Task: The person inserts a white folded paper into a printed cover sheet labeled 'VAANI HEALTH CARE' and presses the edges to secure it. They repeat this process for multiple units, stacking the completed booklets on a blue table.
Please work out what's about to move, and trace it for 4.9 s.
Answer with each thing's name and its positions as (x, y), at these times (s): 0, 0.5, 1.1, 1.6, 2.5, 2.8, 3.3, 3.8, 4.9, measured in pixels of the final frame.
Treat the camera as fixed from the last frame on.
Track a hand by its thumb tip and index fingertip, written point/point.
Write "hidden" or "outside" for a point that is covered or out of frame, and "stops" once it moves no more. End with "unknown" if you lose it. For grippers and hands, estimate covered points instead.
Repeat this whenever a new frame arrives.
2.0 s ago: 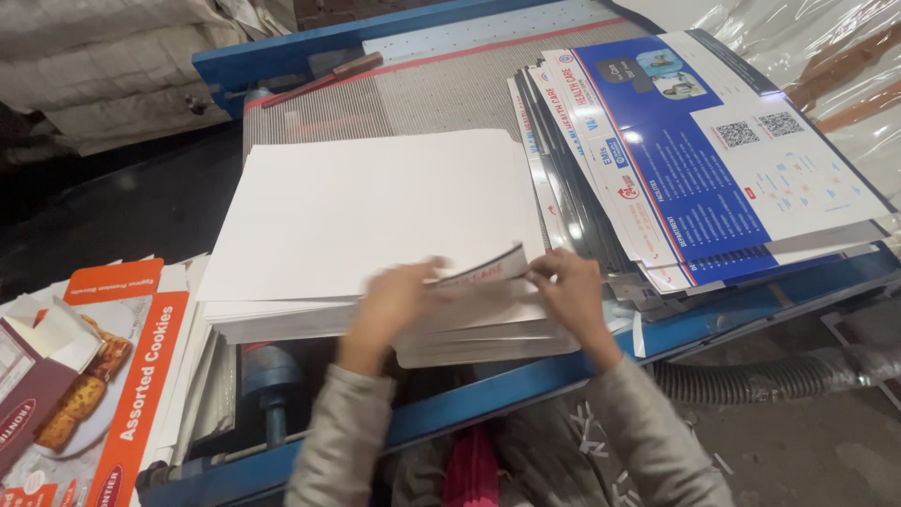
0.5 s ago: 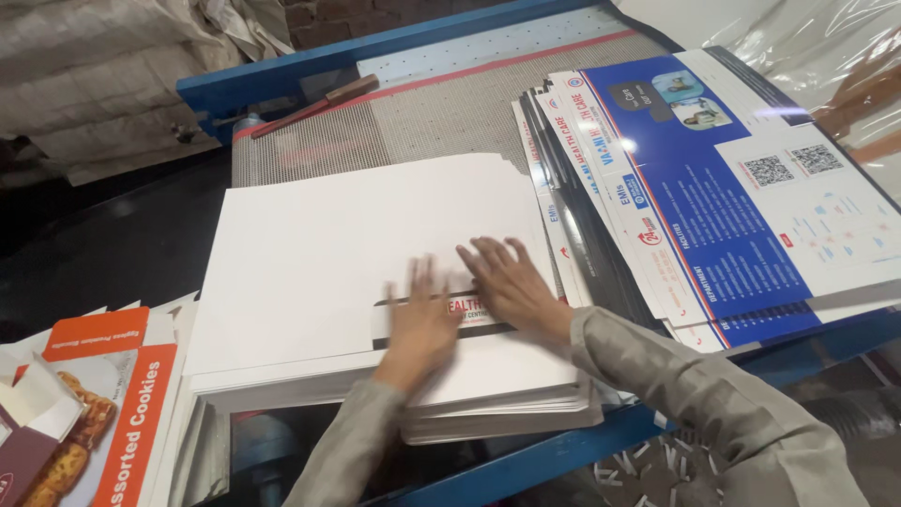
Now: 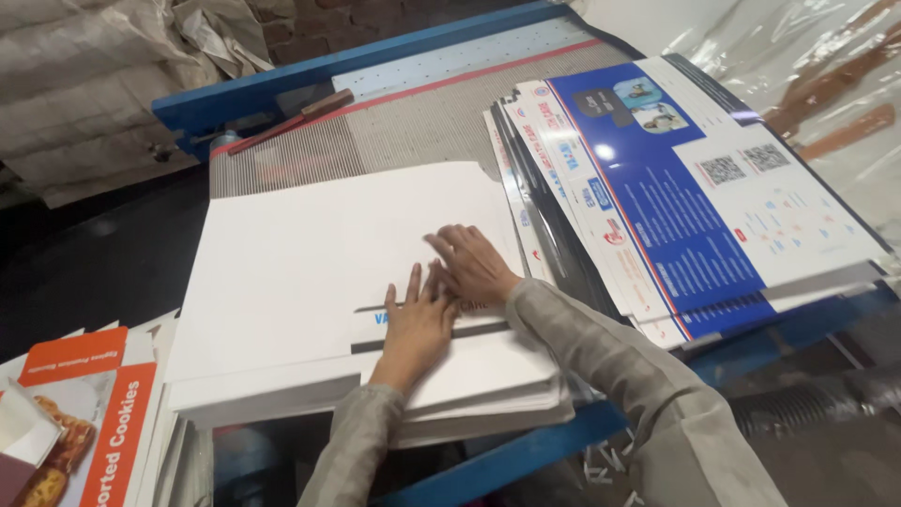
printed health care folder sheet: (352, 270) (345, 306) (342, 315) (369, 311) (711, 176) (694, 178) (689, 184) stops
left hand: (452, 313)/(452, 295) (482, 438)/(459, 377) (475, 409)/(461, 420) (450, 384)/(441, 409) (444, 400)/(411, 354) (441, 401)/(409, 355) (475, 410)/(432, 347) (485, 404)/(440, 368) (506, 340)/(503, 331)
right hand: (434, 265)/(430, 236) (501, 417)/(481, 392) (483, 410)/(486, 409) (460, 426)/(474, 419) (870, 233)/(858, 243) (857, 225)/(855, 239) (677, 266)/(668, 228) (521, 373)/(507, 330) (511, 334)/(511, 324)

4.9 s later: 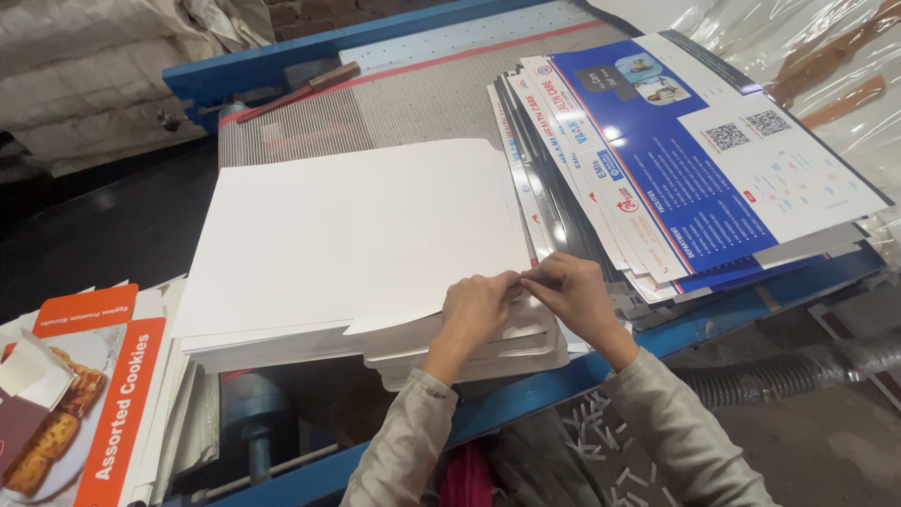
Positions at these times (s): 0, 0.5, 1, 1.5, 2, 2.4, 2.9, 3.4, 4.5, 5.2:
printed health care folder sheet: (359, 239) (360, 236) (355, 236) (345, 234) (351, 238) (355, 233) (355, 225) (349, 233) (369, 214) (375, 249)
left hand: (518, 290)/(515, 283) (511, 292)/(514, 284) (505, 289)/(511, 281) (491, 265)/(481, 272) (487, 287)/(477, 275) (423, 259)/(404, 230) (440, 284)/(418, 225) (437, 263)/(433, 228) (465, 272)/(470, 233) (493, 347)/(478, 338)
right hand: (525, 282)/(524, 273) (532, 287)/(529, 274) (524, 284)/(529, 278) (584, 329)/(588, 307) (507, 288)/(512, 283) (506, 275)/(516, 273) (416, 329)/(394, 288) (448, 211)/(448, 186) (452, 265)/(461, 222) (501, 336)/(500, 331)

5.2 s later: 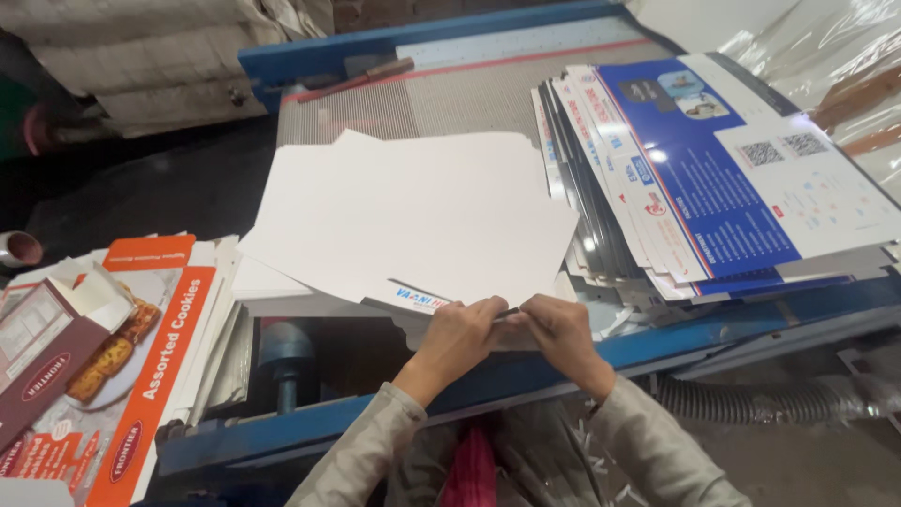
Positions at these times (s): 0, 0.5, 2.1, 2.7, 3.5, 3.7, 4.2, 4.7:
printed health care folder sheet: (411, 225) (417, 228) (726, 163) stops
printed health care folder sheet: (270, 279) (270, 279) (270, 279) (398, 220) (404, 200) stops
left hand: (512, 322)/(499, 312) (512, 305)/(495, 323) (523, 334)/(492, 276) (533, 274)/(531, 271) (509, 270)/(511, 261) (510, 270)/(511, 263) (510, 272)/(509, 266) (508, 275)/(507, 270)
right hand: (520, 314)/(520, 309) (524, 327)/(517, 319) (609, 303)/(609, 251) (533, 255)/(541, 250) (514, 258)/(515, 255) (513, 258)/(512, 253) (515, 261)/(511, 256) (507, 262)/(510, 259)

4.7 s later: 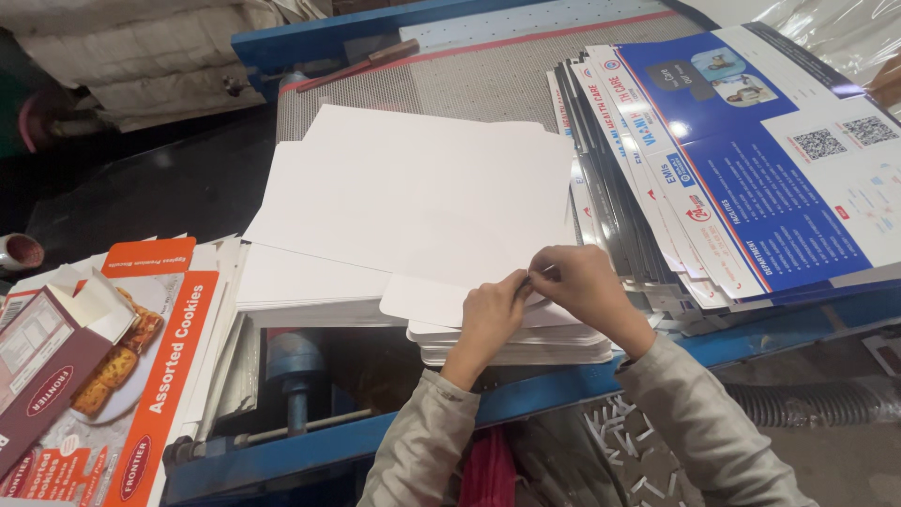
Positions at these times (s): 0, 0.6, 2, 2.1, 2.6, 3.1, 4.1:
printed health care folder sheet: (420, 204) (417, 207) (411, 209) (405, 207) (404, 200) (406, 190) (423, 179)
left hand: (530, 285)/(528, 279) (531, 285)/(527, 279) (529, 287)/(523, 282) (529, 285)/(524, 281) (446, 252)/(412, 214) (452, 253)/(449, 218) (469, 226)/(466, 199)
right hand: (531, 275)/(533, 270) (537, 277)/(533, 270) (542, 289)/(549, 286) (538, 289)/(543, 285) (547, 275)/(556, 271) (467, 284)/(458, 241) (529, 230)/(518, 198)

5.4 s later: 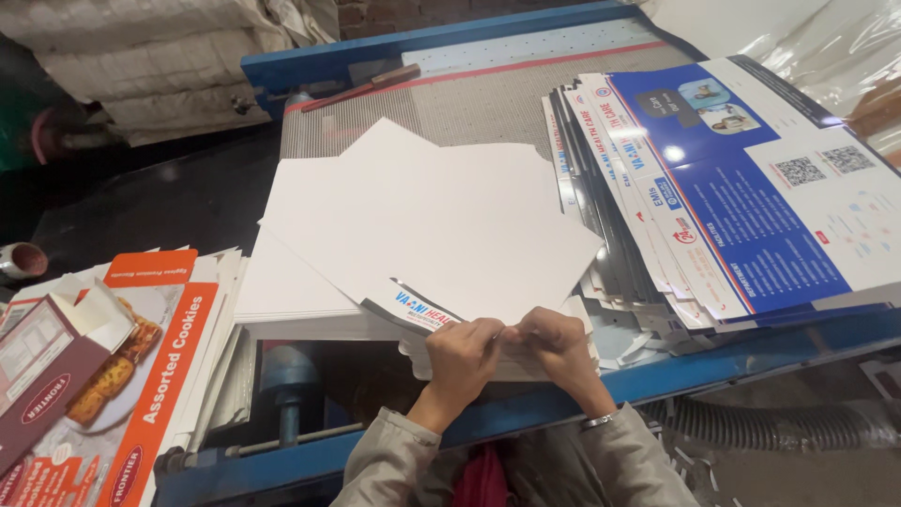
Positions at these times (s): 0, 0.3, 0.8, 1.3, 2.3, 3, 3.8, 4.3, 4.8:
printed health care folder sheet: (429, 237) (439, 231) (427, 237) (493, 143) hidden (756, 171) stops
printed health care folder sheet: (289, 282) (289, 282) (289, 282) (289, 282) (289, 282) (388, 255) (387, 231) (395, 219) (392, 223)
left hand: (509, 329)/(499, 332) (496, 325)/(497, 327) (497, 329)/(483, 339) (365, 286)/(291, 271) (476, 355)/(449, 309) (511, 356)/(479, 322) (528, 294)/(537, 284) (524, 302)/(540, 290) (528, 301)/(538, 291)
right hand: (521, 337)/(522, 335) (517, 340)/(517, 336) (499, 357)/(511, 346) (749, 195)/(744, 203) unknown

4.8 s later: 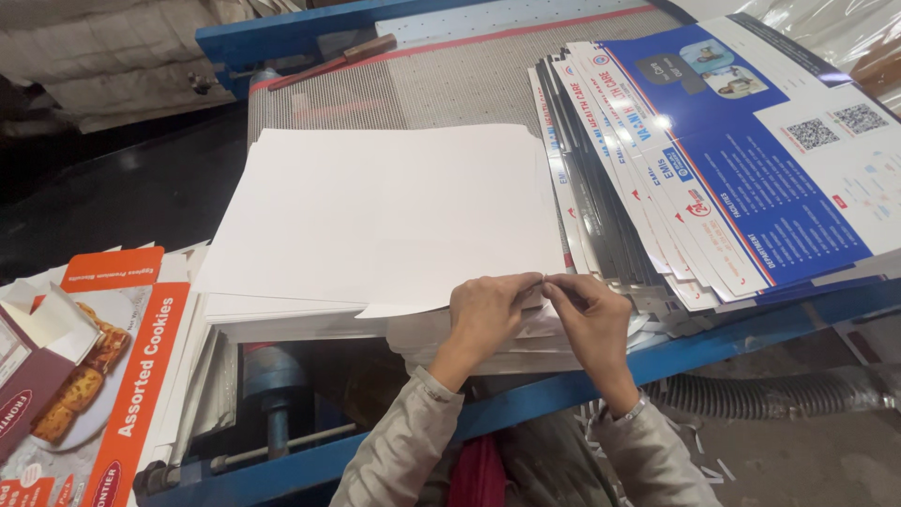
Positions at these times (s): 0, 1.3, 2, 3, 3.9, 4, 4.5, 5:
printed health care folder sheet: (387, 218) (380, 237) (378, 205) (375, 181) (389, 219) (387, 234) (395, 258) (409, 251)
left hand: (530, 290)/(540, 279) (525, 281)/(516, 272) (446, 252)/(436, 222) (512, 265)/(509, 213) (491, 288)/(492, 255) (492, 311)/(490, 273) (510, 342)/(510, 331) (517, 338)/(505, 345)
right hand: (548, 287)/(551, 276) (532, 288)/(532, 284) (553, 268)/(552, 263) (474, 247)/(476, 195) (499, 306)/(496, 267) (520, 350)/(508, 306) (513, 352)/(514, 332) (524, 348)/(526, 341)

